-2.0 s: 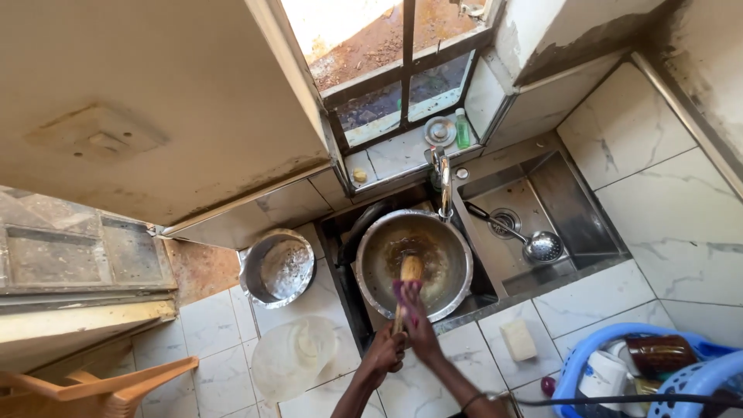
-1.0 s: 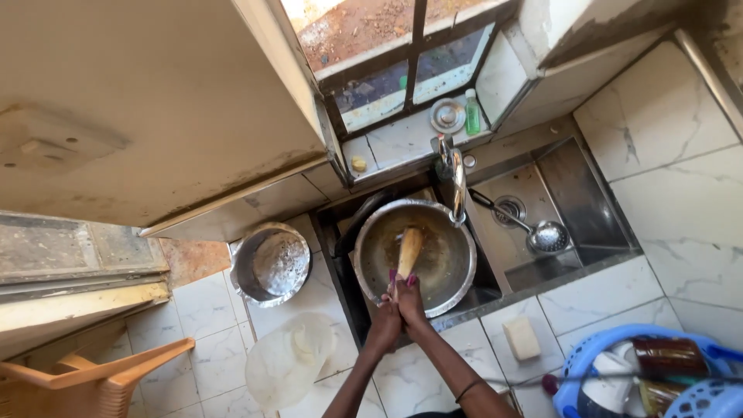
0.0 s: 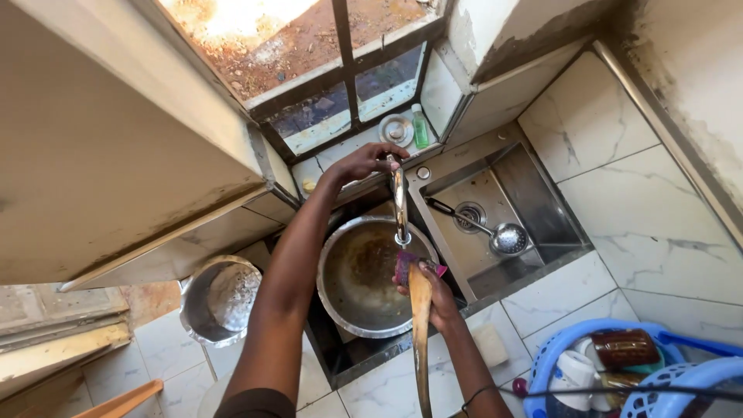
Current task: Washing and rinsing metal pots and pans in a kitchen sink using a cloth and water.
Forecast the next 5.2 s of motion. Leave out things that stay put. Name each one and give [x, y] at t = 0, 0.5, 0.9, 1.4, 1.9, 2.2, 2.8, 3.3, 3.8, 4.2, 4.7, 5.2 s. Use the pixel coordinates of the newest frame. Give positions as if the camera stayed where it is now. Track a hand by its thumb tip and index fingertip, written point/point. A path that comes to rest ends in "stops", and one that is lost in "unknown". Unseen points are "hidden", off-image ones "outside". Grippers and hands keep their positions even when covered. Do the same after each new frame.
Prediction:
wooden cooking spoon: [420, 331] [402, 318] [390, 282] [383, 268] [380, 304] [382, 302] [391, 301] [389, 283] [384, 288] [394, 283] [387, 283] [376, 269]
purple scrubbing cloth: [412, 268] [397, 261] [396, 228] [397, 258] [383, 263] [384, 258] [395, 259] [395, 243] [384, 244] [405, 235] [393, 245] [385, 250]
left hand: [400, 164]/[408, 154] [399, 143]/[382, 150] [387, 280]/[381, 282] [382, 288]/[384, 285] [383, 316]/[386, 310] [383, 320]/[381, 305] [385, 326]/[385, 318] [389, 301]/[385, 298] [383, 308]/[377, 291] [385, 312]/[385, 322] [385, 300]/[388, 308] [380, 298]/[383, 309]
right hand: [418, 261]/[410, 260] [403, 247]/[397, 249] [411, 226]/[395, 232] [392, 266]/[398, 251] [384, 280]/[383, 258] [375, 265]/[374, 240] [386, 259]/[384, 254] [377, 244]/[385, 226] [376, 243]/[373, 235] [412, 221]/[401, 225] [379, 238]/[379, 240] [375, 243]/[368, 255]

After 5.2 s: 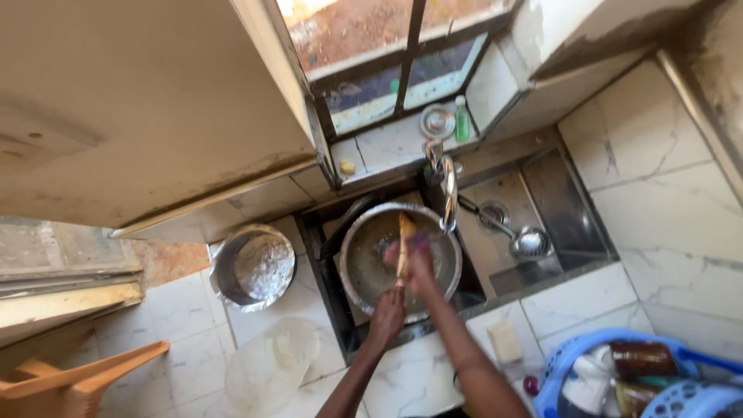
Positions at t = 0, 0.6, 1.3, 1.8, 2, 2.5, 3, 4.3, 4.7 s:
wooden cooking spoon: [402, 265] [399, 266] [425, 271] [419, 253] [418, 258] [411, 280] [411, 279] [410, 266] [414, 280]
purple scrubbing cloth: [412, 247] [408, 254] [433, 302] [439, 253] [425, 251] [415, 238] [433, 218] [408, 262] [422, 229]
left hand: [402, 294]/[403, 306] [405, 295]/[403, 308] [441, 213]/[447, 215] [421, 271]/[412, 259] [418, 290]/[407, 271] [413, 300]/[412, 289] [410, 310]/[406, 297] [407, 290]/[406, 271] [411, 301]/[409, 283]
right hand: [403, 239]/[395, 250] [398, 248]/[392, 257] [424, 275]/[416, 280] [429, 248]/[425, 258] [411, 251]/[426, 240] [398, 250]/[400, 231] [446, 212]/[440, 205] [405, 265]/[424, 237] [408, 234]/[414, 222]

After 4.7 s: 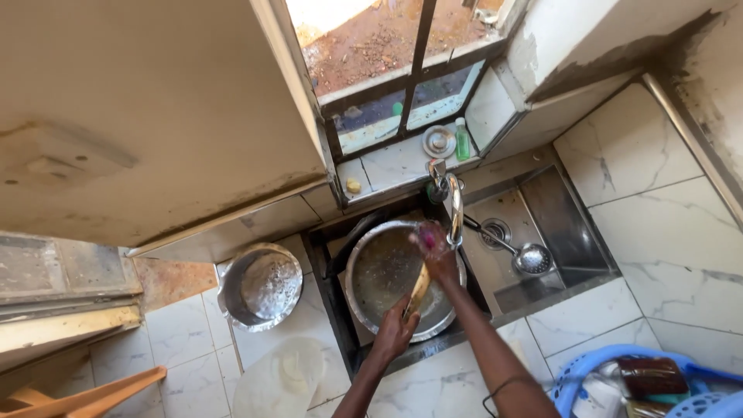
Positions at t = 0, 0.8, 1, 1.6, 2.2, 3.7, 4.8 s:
wooden cooking spoon: [419, 288] [432, 253] [429, 257] [427, 263] [426, 272] [415, 272] [450, 257]
purple scrubbing cloth: [426, 238] [430, 266] [420, 268] [432, 264] [438, 229] [421, 234] [431, 280]
left hand: [417, 308]/[415, 291] [427, 261]/[430, 258] [427, 264]/[426, 255] [437, 284]/[431, 281] [418, 302]/[424, 291] [421, 298]/[413, 279] [445, 254]/[449, 259]
right hand: [412, 243]/[417, 231] [417, 248]/[409, 261] [420, 240]/[414, 267] [417, 259]/[418, 252] [449, 230]/[441, 214] [422, 232]/[418, 212] [435, 258]/[433, 285]

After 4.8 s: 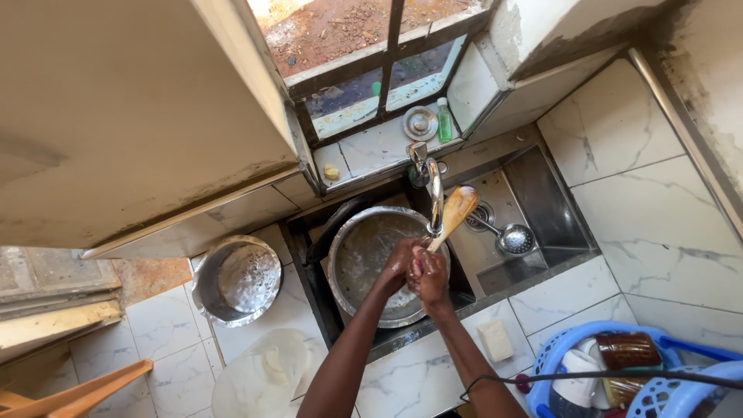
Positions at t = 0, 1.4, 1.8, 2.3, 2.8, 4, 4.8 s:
wooden cooking spoon: [435, 243] hidden hidden [471, 234] stops
purple scrubbing cloth: [417, 267] [500, 299] [482, 280] [418, 259] [423, 253] [419, 270] [389, 275]
cream bar of soap: [496, 340] [496, 340] [496, 340] [496, 340] [483, 335] [445, 237] [493, 328]
left hand: [430, 240]/[435, 244] [483, 253]/[480, 237] [476, 254]/[458, 234] [419, 250]/[417, 250] [418, 240]/[415, 235] [409, 254]/[420, 260] [396, 283]/[395, 285]
right hand: [420, 244]/[419, 272] [511, 280]/[510, 271] [493, 265]/[493, 253] [481, 344]/[499, 313] [487, 349]/[485, 319] [432, 237]/[440, 225] [426, 299]/[431, 282]

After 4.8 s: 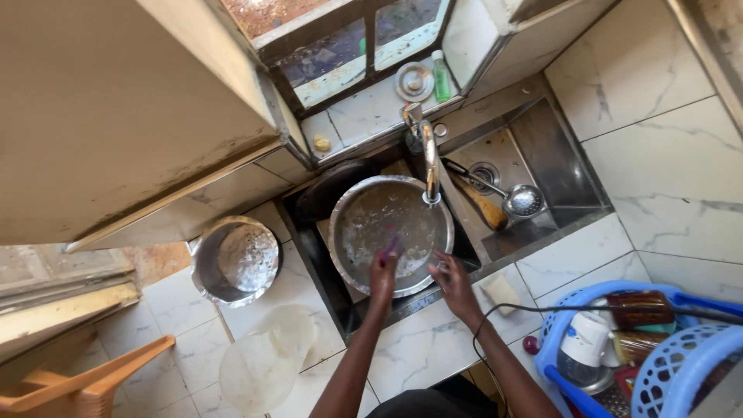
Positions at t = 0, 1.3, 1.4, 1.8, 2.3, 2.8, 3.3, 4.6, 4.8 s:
purple scrubbing cloth: [391, 246] [384, 277] [383, 276] [378, 275] [372, 274] [378, 278] [365, 276] [362, 302] [377, 290]
round metal lid: [331, 190] [331, 190] [331, 190] [331, 190] [331, 190] [331, 190] [331, 190] [370, 186] [369, 200]
wide metal pot with murky water: [391, 236] [390, 235] [389, 235] [392, 236] [391, 233] [389, 228] [388, 223] [382, 248] [379, 270]
left hand: [399, 254]/[398, 256] [422, 102]/[422, 100] [418, 100]/[424, 97] [409, 77]/[428, 96] [429, 99]/[420, 98] [351, 256]/[330, 235] [346, 247]/[328, 219] [348, 204]/[349, 199] [325, 221]/[328, 215]
right hand: [430, 268]/[435, 251] [387, 273]/[390, 275] [377, 278]/[378, 278] [373, 275]/[372, 272] [371, 278]/[372, 271] [380, 300]/[382, 279] [361, 287]/[360, 279] [362, 313]/[351, 296] [374, 296]/[372, 287]

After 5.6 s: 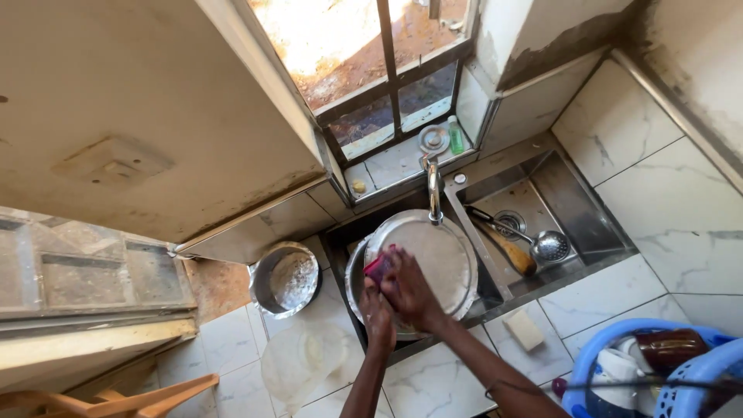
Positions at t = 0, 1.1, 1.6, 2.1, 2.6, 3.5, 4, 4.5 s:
purple scrubbing cloth: [378, 267] [406, 242] [385, 235] [414, 224] [411, 229] [446, 261] [410, 244] [411, 253]
round metal lid: [421, 267] [404, 268] [409, 259] [392, 250] [397, 252] [400, 272] [416, 279] [408, 265]
left hand: [369, 279]/[380, 266] [369, 266]/[377, 265] [366, 262]/[374, 266] [347, 260]/[359, 267] [354, 265]/[367, 265] [355, 284]/[359, 271] [398, 275]/[399, 255] [396, 278]/[391, 256]
right hand: [389, 281]/[389, 255] [404, 251]/[402, 235] [393, 229]/[387, 212] [408, 210]/[405, 202] [404, 225]/[406, 213] [445, 244]/[439, 240] [409, 244]/[409, 225] [409, 237]/[411, 237]

